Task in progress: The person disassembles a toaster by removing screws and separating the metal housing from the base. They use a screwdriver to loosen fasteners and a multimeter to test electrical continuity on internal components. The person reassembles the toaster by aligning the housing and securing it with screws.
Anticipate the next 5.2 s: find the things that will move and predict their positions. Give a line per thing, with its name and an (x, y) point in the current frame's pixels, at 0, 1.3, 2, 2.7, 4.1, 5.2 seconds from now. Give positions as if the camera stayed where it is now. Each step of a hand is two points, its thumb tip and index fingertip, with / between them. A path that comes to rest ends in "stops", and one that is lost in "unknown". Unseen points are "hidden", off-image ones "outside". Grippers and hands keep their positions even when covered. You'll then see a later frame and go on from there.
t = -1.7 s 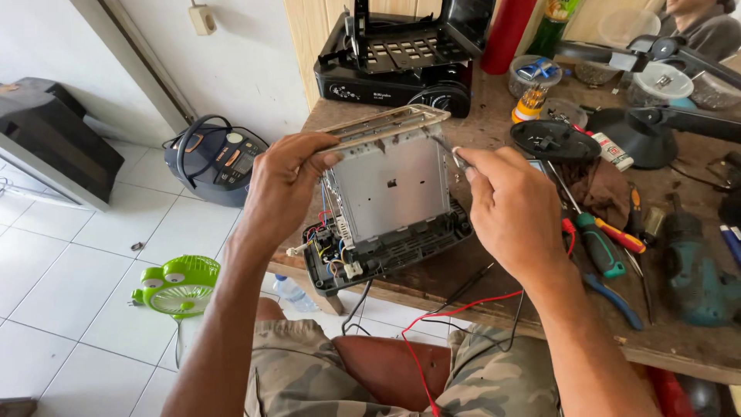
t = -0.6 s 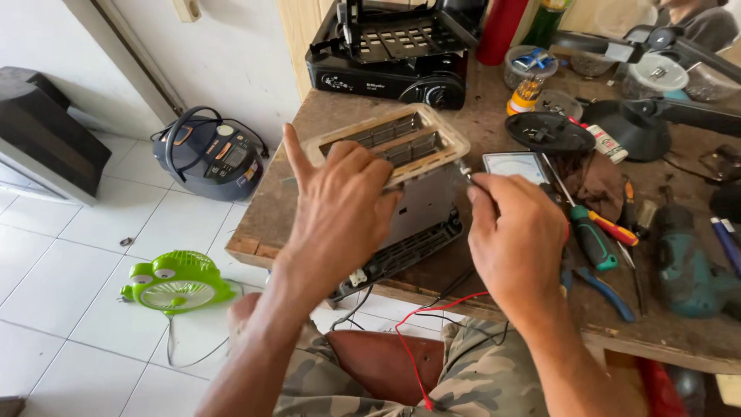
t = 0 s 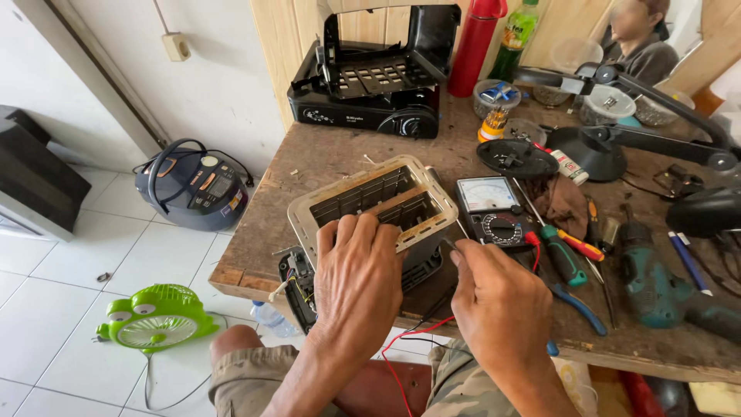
toaster chassis with black base: (376, 232) (371, 225) (369, 237) (369, 217) (397, 227) (400, 224)
slim metal pry tool: (450, 244) (469, 245) (391, 281) (400, 231) (436, 203) (443, 195)
left hand: (402, 252)/(394, 247) (398, 258)/(394, 231) (314, 275)/(331, 253) (330, 175)/(346, 159) (388, 157)/(405, 139) (382, 161)/(387, 130)
right hand: (461, 256)/(457, 247) (481, 266)/(478, 255) (397, 293)/(393, 275) (403, 247)/(404, 231) (429, 217)/(430, 217) (436, 211)/(438, 209)

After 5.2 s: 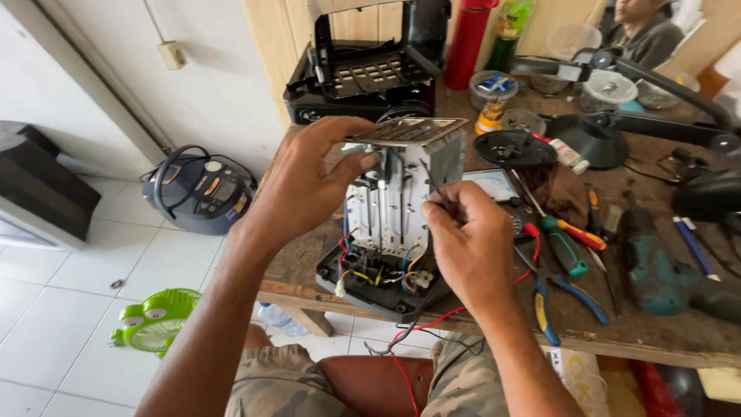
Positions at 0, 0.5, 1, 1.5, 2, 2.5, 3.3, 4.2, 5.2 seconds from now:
toaster chassis with black base: (394, 220) (404, 222) (387, 224) (379, 218) stops
slim metal pry tool: (438, 189) (438, 196) (430, 195) (437, 190) (433, 188) (433, 185) (438, 182) hidden (429, 161)
left hand: (373, 158)/(376, 127) (371, 168)/(383, 151) (376, 164)/(383, 150) (386, 135)/(396, 131) (377, 165)/(345, 107) (369, 198)/(362, 156) (366, 185)/(354, 144) (369, 160)/(319, 116) (406, 183)/(320, 103)
right hand: (431, 205)/(432, 204) (432, 214)/(434, 212) (424, 215)/(429, 214) (425, 203)/(429, 204) (418, 201)/(420, 199) (418, 202)/(421, 201) (419, 195)/(425, 192) (401, 209)/(407, 206) (445, 168)/(445, 173)

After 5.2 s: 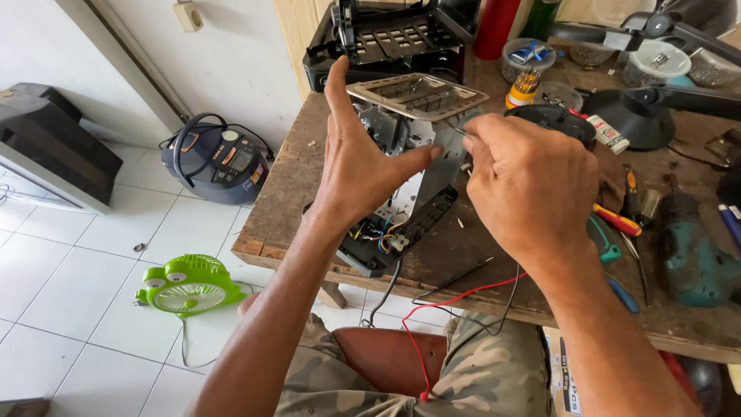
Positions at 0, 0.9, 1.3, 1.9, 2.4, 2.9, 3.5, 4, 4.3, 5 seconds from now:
toaster chassis with black base: (403, 185) (395, 190) (402, 179) (397, 189) (399, 187) (398, 187) (401, 205) (396, 212) (395, 216) (395, 218)
slim metal pry tool: (460, 130) (492, 135) (484, 117) (462, 118) (463, 116) (484, 134) (478, 133) (539, 158) (522, 191) (483, 200)
left hand: (434, 152)/(345, 61) (455, 145)/(387, 74) (461, 138)/(383, 33) (449, 152)/(369, 33) (450, 152)/(370, 32) (456, 148)/(373, 35) (422, 166)/(386, 102) (412, 177)/(382, 117) (405, 182)/(376, 119) (403, 183)/(378, 121)
right hand: (477, 138)/(477, 144) (510, 144)/(501, 133) (498, 128)/(492, 111) (489, 123)/(472, 117) (492, 124)/(473, 117) (505, 145)/(496, 136) (502, 148)/(492, 139) (544, 142)/(530, 151) (509, 183)/(503, 181) (471, 192)/(466, 177)

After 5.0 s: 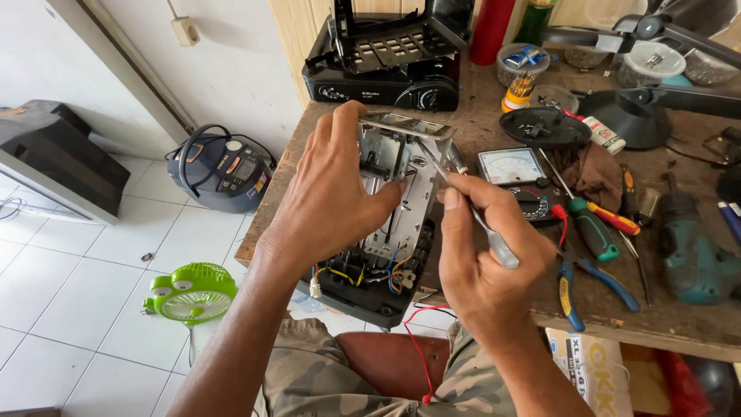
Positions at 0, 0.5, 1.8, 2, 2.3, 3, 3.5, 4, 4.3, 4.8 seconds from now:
toaster chassis with black base: (388, 222) (389, 219) (382, 214) (380, 215) (386, 210) (391, 200) (388, 203) (388, 202) (390, 200) (394, 197)
slim metal pry tool: (469, 203) (453, 196) (448, 213) (472, 197) (465, 182) (479, 175) (467, 190) (465, 186) (478, 182) (559, 164)
left hand: (395, 188)/(370, 129) (397, 184)/(371, 123) (393, 172)/(363, 120) (395, 171)/(365, 119) (404, 159)/(371, 106) (410, 149)/(379, 99) (407, 154)/(377, 105) (407, 155)/(380, 106) (408, 155)/(378, 102) (411, 150)/(392, 98)
right hand: (457, 195)/(452, 181) (443, 197)/(441, 182) (433, 207)/(436, 192) (451, 184)/(451, 183) (452, 171)/(451, 167) (472, 171)/(467, 156) (460, 189)/(458, 168) (459, 184)/(455, 167) (475, 175)/(462, 163) (527, 164)/(513, 141)

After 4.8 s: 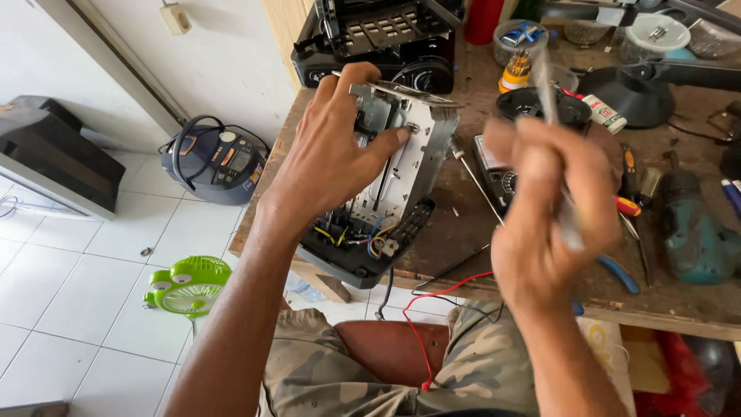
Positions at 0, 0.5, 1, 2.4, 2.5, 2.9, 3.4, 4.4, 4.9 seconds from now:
toaster chassis with black base: (384, 185) (375, 173) (371, 178) (382, 167) (381, 167) (380, 168) (380, 169) (378, 162) (367, 162)
slim metal pry tool: (553, 145) (449, 97) (440, 106) (472, 95) (472, 94) (472, 94) (473, 96) (465, 95) (456, 109)
left hand: (401, 135)/(379, 81) (406, 137)/(337, 68) (404, 176)/(347, 101) (421, 166)/(365, 108) (421, 167)/(364, 110) (421, 167)/(365, 108) (421, 169)/(365, 106) (409, 168)/(362, 105) (397, 178)/(351, 97)
right hand: (519, 146)/(505, 122) (427, 109)/(412, 92) (416, 115)/(403, 95) (447, 103)/(437, 92) (449, 101)/(438, 92) (449, 101)/(438, 92) (448, 101)/(439, 95) (441, 101)/(433, 99) (427, 113)/(423, 112)

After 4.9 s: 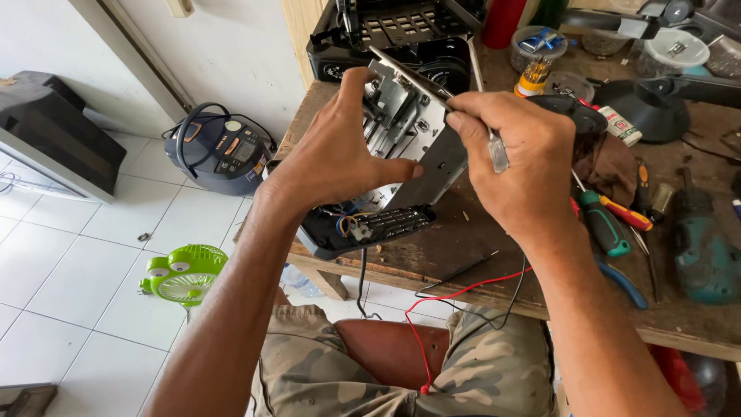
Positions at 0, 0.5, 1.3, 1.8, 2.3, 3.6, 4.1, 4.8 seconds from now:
toaster chassis with black base: (388, 156) (385, 180) (384, 180) (399, 184) (423, 177) (451, 147) stops
slim metal pry tool: (486, 107) (459, 107) (470, 113) (481, 104) (515, 93) (595, 118) (572, 107) (547, 133)
left hand: (417, 174)/(374, 88) (409, 200)/(368, 110) (419, 199)/(379, 112) (448, 196)/(388, 117) (454, 141)/(410, 121) (483, 107)/(439, 80) stops
right hand: (455, 109)/(451, 108) (425, 135)/(425, 106) (439, 146)/(441, 112) (462, 142)/(462, 102) (493, 112)/(496, 87) (607, 114)/(576, 102) (577, 92)/(544, 97) (556, 124)/(528, 116)

